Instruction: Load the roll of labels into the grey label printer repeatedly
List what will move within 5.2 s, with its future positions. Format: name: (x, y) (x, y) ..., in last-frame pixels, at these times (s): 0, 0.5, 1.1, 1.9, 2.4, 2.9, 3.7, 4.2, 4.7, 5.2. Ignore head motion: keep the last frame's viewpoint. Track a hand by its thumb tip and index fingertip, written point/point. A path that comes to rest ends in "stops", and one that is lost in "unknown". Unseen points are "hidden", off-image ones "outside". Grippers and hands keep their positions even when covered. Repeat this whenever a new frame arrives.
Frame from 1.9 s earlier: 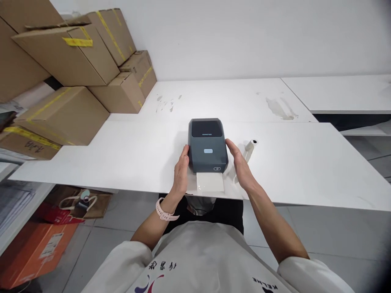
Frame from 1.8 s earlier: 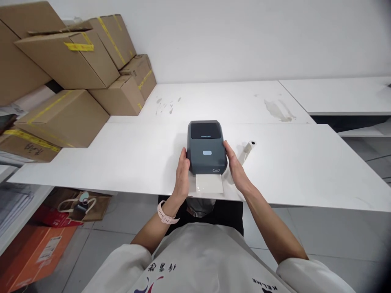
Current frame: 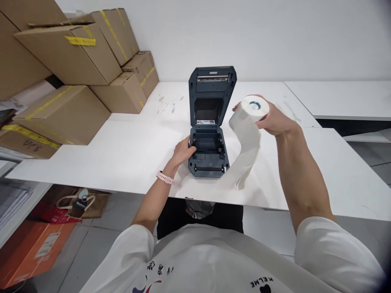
large wide white label roll: (252, 112) (246, 122) (241, 133) stops
small narrow white label roll: (255, 150) (255, 150) (262, 146) (206, 149) stops

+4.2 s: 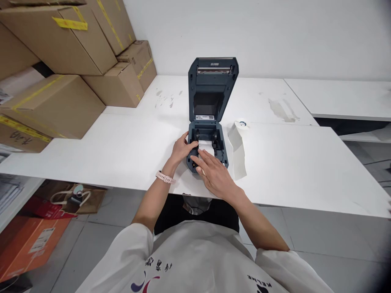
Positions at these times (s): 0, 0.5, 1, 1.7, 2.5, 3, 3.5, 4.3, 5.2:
grey label printer with hinged lid: (207, 119) (207, 119) (207, 119) (207, 119) (208, 145) (208, 144) (207, 146) (209, 145) (208, 118)
right hand: (198, 169)/(192, 158) (195, 168)/(190, 153) (200, 175)/(194, 162) (229, 131)/(226, 109) (220, 152)/(229, 135) (218, 154)/(224, 137) (220, 154)/(222, 139) (221, 162)/(226, 140) (208, 139)/(204, 143)

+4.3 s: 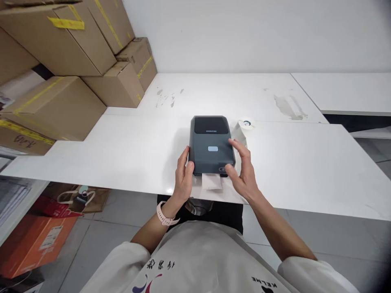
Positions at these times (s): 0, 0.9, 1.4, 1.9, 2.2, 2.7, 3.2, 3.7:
grey label printer with hinged lid: (211, 146) (210, 118) stops
large wide white label roll: (245, 129) (245, 129) (245, 129) (245, 129) (247, 127) (225, 133) (207, 139) (208, 139)
small narrow white label roll: hidden (208, 142) (277, 150) (271, 147) stops
left hand: (191, 160)/(188, 146) (198, 145)/(193, 124) stops
right hand: (225, 164)/(229, 141) (210, 139)/(206, 143) (271, 153)/(261, 142) (273, 149)/(268, 140) (253, 135)/(249, 121) unknown

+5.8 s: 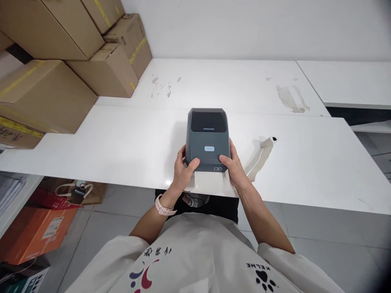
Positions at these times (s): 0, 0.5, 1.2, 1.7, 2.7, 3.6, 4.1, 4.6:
grey label printer with hinged lid: (208, 140) (208, 141) (207, 141) (208, 140) (209, 116) (209, 111) stops
large wide white label roll: (206, 134) (206, 134) (206, 134) (206, 134) (206, 134) (239, 115) (243, 125) (241, 126)
left hand: (198, 156)/(190, 144) (210, 181)/(205, 192) (178, 164)/(178, 156) (186, 160)/(185, 144) (190, 133)/(185, 120) (190, 141)/(193, 137) stops

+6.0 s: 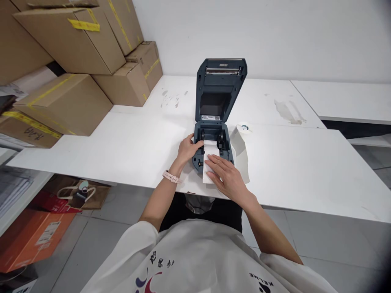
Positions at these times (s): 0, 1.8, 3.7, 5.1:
grey label printer with hinged lid: (214, 119) (214, 144) (215, 118) (215, 117)
left hand: (203, 141)/(200, 136) (205, 156)/(197, 143) (206, 137)/(198, 119) (199, 144)/(196, 125)
right hand: (208, 172)/(201, 162) (227, 154)/(229, 142) (253, 81)/(249, 63) unknown

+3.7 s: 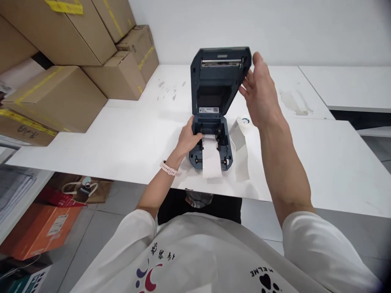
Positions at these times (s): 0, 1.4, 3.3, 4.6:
large wide white label roll: (244, 125) (244, 125) (208, 133) (209, 134)
small narrow white label roll: (209, 140) hidden (273, 142) (273, 142)
left hand: (204, 131)/(195, 113) (196, 139)/(193, 119) (195, 140)/(194, 120) (205, 155)/(191, 136)

